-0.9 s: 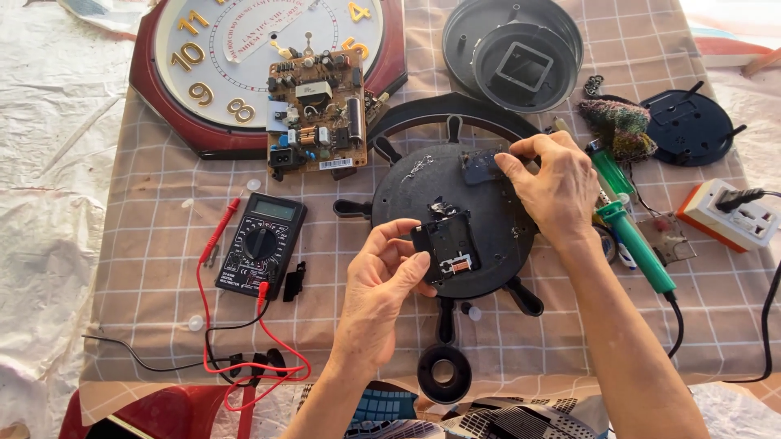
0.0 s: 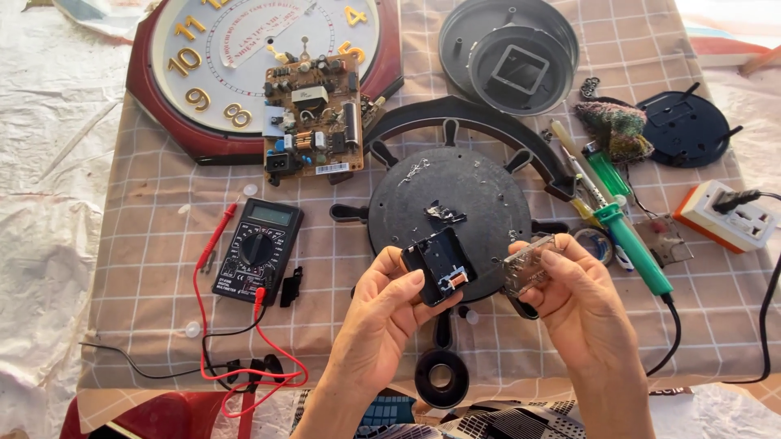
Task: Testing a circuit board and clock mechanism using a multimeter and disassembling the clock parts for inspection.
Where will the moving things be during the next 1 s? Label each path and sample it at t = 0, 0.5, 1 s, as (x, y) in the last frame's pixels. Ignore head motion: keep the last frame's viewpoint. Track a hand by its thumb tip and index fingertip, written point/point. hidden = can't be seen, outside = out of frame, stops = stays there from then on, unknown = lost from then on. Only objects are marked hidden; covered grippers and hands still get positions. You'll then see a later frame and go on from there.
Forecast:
black clock movement housing with copper coil: (439, 266) (447, 282) (444, 284)
left hand: (421, 274)/(412, 273) (428, 287)/(426, 264) (419, 291)/(431, 275)
right hand: (542, 252)/(549, 252) (556, 258)/(558, 265) (573, 254)/(540, 258)

